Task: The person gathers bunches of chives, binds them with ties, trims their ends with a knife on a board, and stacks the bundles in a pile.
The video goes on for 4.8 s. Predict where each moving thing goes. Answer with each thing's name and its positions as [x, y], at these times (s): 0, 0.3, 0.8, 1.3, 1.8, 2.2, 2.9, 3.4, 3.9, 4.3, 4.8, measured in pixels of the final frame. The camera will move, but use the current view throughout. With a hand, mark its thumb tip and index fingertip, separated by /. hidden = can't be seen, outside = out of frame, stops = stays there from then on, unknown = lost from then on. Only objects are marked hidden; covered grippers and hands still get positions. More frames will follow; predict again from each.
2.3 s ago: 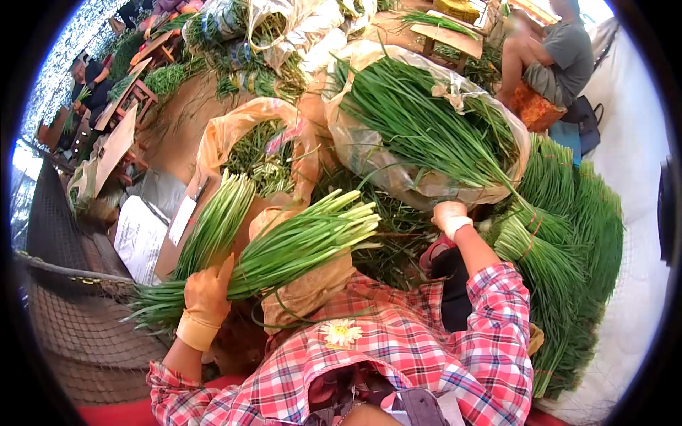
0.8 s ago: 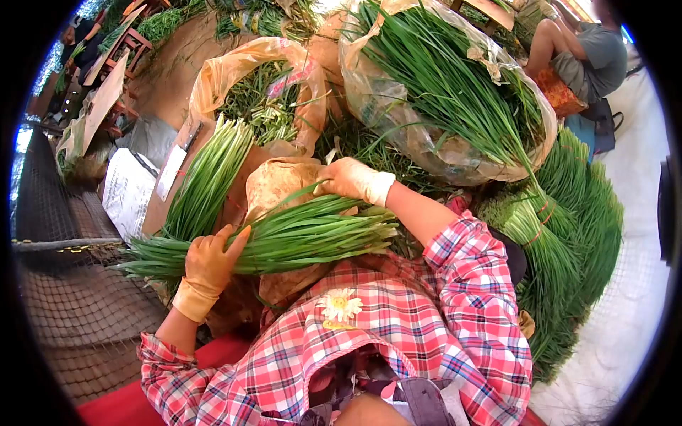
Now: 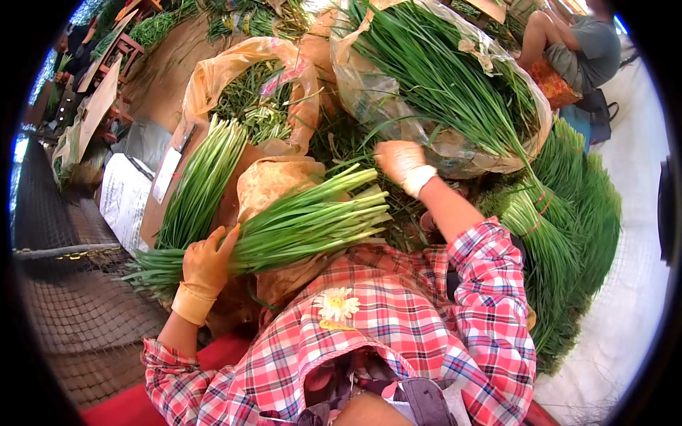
bunch of green chives: [282, 234] [292, 230] [278, 212] [279, 199] [279, 202] [276, 195] [282, 202] [281, 203] [284, 207] [282, 208] [274, 201]
left hand: [222, 251]/[236, 227] [226, 256]/[236, 231] [236, 273]/[230, 233] [260, 277]/[241, 243] [265, 274]/[243, 241] [262, 265]/[239, 230] [273, 267]/[242, 228] [266, 265]/[238, 227] [264, 266]/[235, 231] [264, 268]/[238, 231] [261, 270]/[241, 241]
right hand: [391, 159]/[393, 160] [381, 185]/[380, 179] [431, 153]/[433, 158] [355, 138]/[361, 119] [333, 165]/[330, 125] [313, 159]/[326, 138] [381, 140]/[392, 133] [315, 180]/[317, 159] [413, 145]/[417, 139] [321, 144]/[317, 155] [410, 143]/[408, 137]

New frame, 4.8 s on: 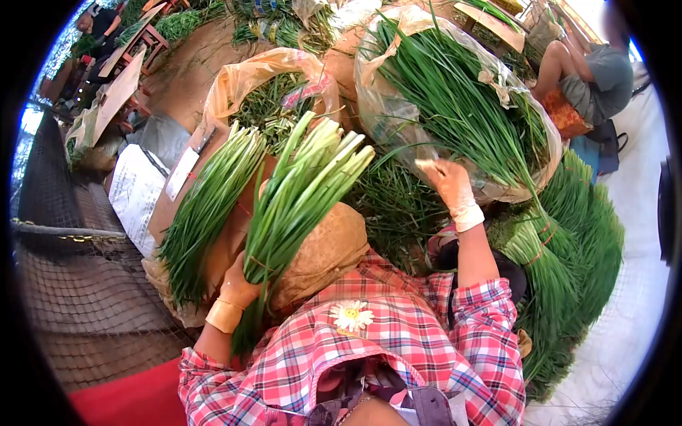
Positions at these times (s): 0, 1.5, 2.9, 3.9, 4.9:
bunch of green chives: [290, 213] [292, 218] [300, 224] [308, 223] [294, 218]
left hand: [271, 279]/[254, 248] [274, 302]/[286, 284] [292, 300]/[288, 269] [295, 300]/[285, 262] [268, 299]/[286, 283]
right hand: [427, 170]/[425, 164] [427, 197]/[426, 188] [336, 187]/[338, 169] [354, 193]/[362, 172] [413, 174]/[416, 168]

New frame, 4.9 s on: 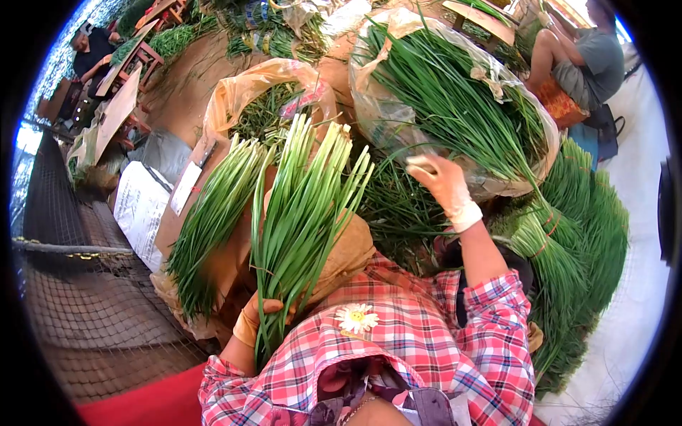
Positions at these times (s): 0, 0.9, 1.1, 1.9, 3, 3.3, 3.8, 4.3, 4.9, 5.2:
bunch of green chives: [298, 226] [320, 225] [318, 227] [311, 231] [338, 198] [364, 196] [352, 207] [348, 200] [306, 207] [304, 209]
left hand: [277, 306]/[294, 290] [303, 309]/[301, 281] [302, 307]/[299, 279] [298, 303]/[295, 273] [322, 279]/[308, 237] [332, 284]/[319, 223] [355, 294]/[351, 249] [343, 274]/[335, 241] [299, 276]/[276, 238] [300, 278]/[277, 235]
right hand: [412, 175]/[414, 169] [376, 157]/[376, 167] [375, 170]/[371, 172] [437, 133]/[433, 126] [413, 221]/[354, 188] [381, 207]/[350, 189] [371, 205]/[342, 190] [371, 182]/[381, 154] [325, 227]/[331, 221] [359, 232]/[360, 222]

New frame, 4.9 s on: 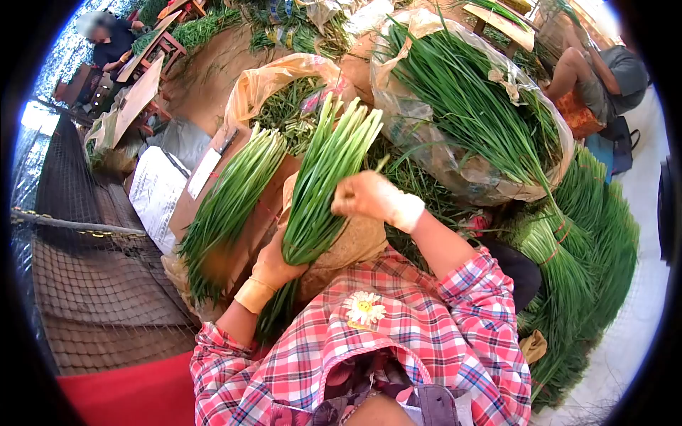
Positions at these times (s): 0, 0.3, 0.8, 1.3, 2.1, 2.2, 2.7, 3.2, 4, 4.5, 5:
bunch of green chives: [322, 195] [320, 197] [317, 204] [315, 211] [323, 211] [324, 210] [328, 216] [338, 213] [345, 219] [334, 219] [329, 222]
right hand: [340, 213]/[346, 208] [373, 220]/[375, 211] [392, 251]/[385, 256] [372, 157]/[376, 148] [428, 148]/[421, 158] [427, 154]/[423, 152] [369, 149]/[369, 157] [417, 194]/[387, 176] [385, 167]/[389, 175] [379, 173]/[378, 183] [373, 176]/[370, 180]

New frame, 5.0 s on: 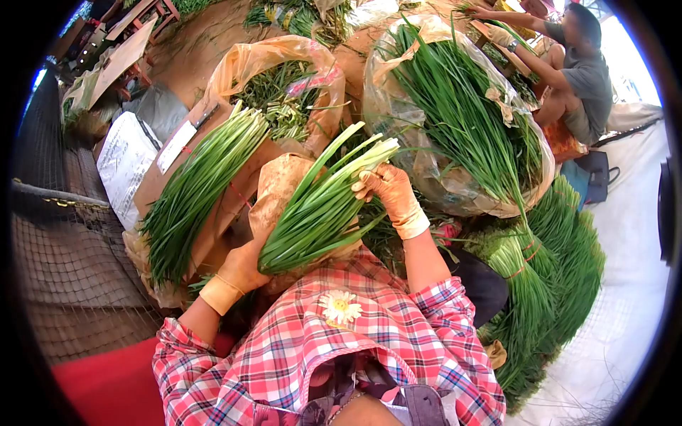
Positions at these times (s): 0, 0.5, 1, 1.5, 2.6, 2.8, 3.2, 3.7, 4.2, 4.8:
bunch of green chives: [309, 216] [295, 208] [306, 208] [304, 211] [302, 205] [302, 219] [309, 219] [323, 223] [433, 111] [495, 131]
left hand: [273, 271]/[272, 225] [265, 270]/[253, 228] [272, 267]/[264, 226] [274, 270]/[267, 225] [274, 274]/[256, 228] [267, 295]/[257, 239] [307, 194]/[300, 152] [333, 212]/[330, 179] [294, 142]/[248, 39] [285, 108]/[288, 68]
right hand: [363, 174]/[357, 178] [468, 191]/[467, 186] [351, 138]/[350, 146] [365, 157]/[362, 151] [390, 171]/[353, 150] [382, 159]/[351, 140] [381, 164]/[355, 150] [378, 152]/[367, 126] outside [590, 30]/[603, 37]

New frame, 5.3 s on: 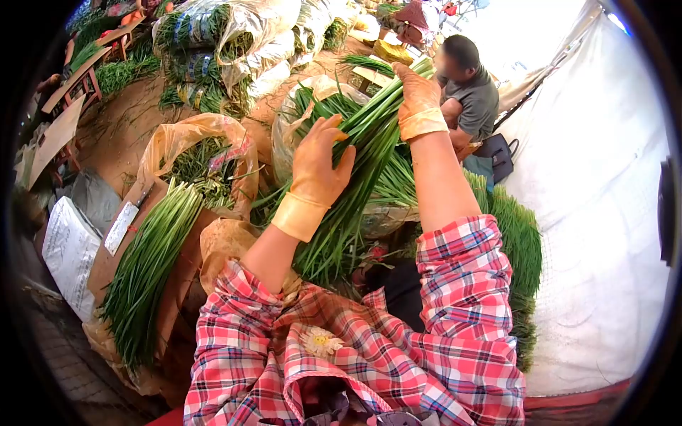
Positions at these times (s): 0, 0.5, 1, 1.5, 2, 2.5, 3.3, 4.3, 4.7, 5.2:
bunch of green chives: [360, 160] [348, 171] [352, 168] [366, 170] [388, 143] [351, 126] [367, 132] [67, 155] [141, 242] [145, 242]
left hand: [345, 147]/[342, 130] [330, 142]/[338, 127] [336, 142]/[339, 130] [312, 181]/[310, 180] [240, 162]/[239, 152] [347, 192]/[328, 195] [327, 197]/[325, 201] unknown
right hand: [393, 61]/[411, 69] [393, 78]/[409, 84] [392, 85]/[407, 88] [429, 85]/[437, 84] [472, 65]/[475, 57] [447, 30]/[448, 32] [461, 36]/[464, 39] [170, 3]/[144, 23] [181, 180]/[180, 182] [169, 156]/[184, 136]

